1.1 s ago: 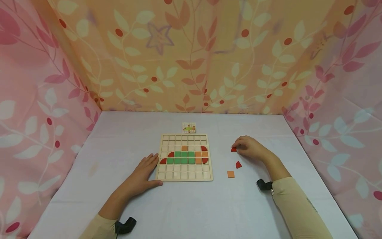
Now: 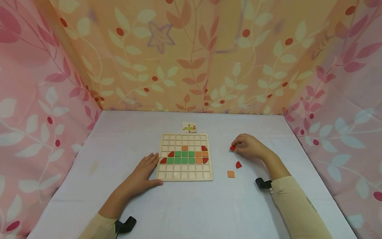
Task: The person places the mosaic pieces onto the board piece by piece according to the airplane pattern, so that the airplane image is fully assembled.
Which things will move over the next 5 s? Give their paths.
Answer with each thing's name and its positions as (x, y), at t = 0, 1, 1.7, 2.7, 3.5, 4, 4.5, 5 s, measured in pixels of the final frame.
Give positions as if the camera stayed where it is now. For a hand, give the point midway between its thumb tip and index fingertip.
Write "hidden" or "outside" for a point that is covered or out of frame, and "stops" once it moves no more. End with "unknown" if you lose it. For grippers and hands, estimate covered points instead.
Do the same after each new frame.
red quarter-circle mosaic piece: (233, 148) (211, 140) (193, 138) (186, 142) stops
right hand: (234, 149) (210, 141) (193, 139) (184, 142) (184, 143) (184, 142) (189, 140) (208, 142)

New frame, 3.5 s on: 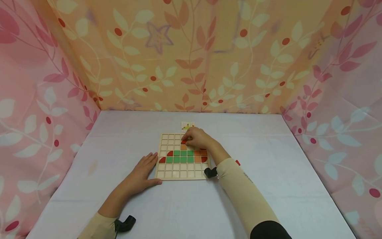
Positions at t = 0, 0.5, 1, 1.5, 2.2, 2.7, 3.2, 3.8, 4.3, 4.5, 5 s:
orange square mosaic piece: (230, 173) (230, 173) (230, 173) (230, 173) (230, 173) (230, 173) (230, 173) (230, 173) (229, 171) (228, 167) (220, 161)
right hand: (183, 142) (183, 142) (188, 139) (206, 141) (224, 160) (226, 168) (226, 173) (227, 174) (227, 172) (226, 169) (218, 162)

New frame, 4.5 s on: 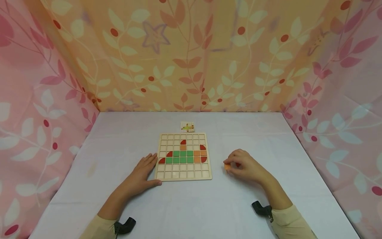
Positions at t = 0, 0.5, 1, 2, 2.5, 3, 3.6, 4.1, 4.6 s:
orange square mosaic piece: (228, 167) (220, 161) (204, 159) (185, 163) (184, 166) stops
right hand: (226, 169) (217, 162) (202, 159) (182, 164) (180, 168) (179, 169) (179, 168) (186, 159) (205, 155)

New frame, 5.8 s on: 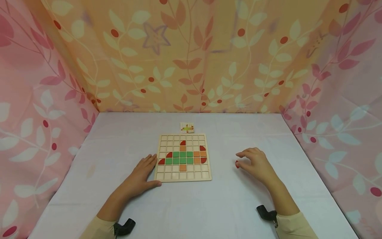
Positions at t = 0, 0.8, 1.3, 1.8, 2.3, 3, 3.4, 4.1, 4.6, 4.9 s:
red quarter-circle mosaic piece: (237, 164) (238, 164) (238, 163) (238, 163) (237, 158) (225, 151) (208, 152) (187, 161) (184, 169) (183, 172)
right hand: (237, 160) (237, 165) (237, 166) (237, 165) (237, 160) (224, 154) (207, 154) (186, 164) (183, 171) (182, 174)

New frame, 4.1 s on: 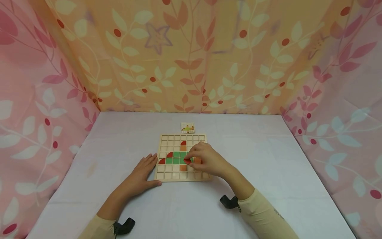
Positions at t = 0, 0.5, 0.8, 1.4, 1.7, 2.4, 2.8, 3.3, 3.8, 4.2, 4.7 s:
red quarter-circle mosaic piece: (187, 161) (185, 169) (184, 172) stops
right hand: (187, 164) (183, 170) (182, 174) (182, 177) (182, 178) (182, 177) (182, 176) (182, 174) (188, 167) (196, 160) (213, 156)

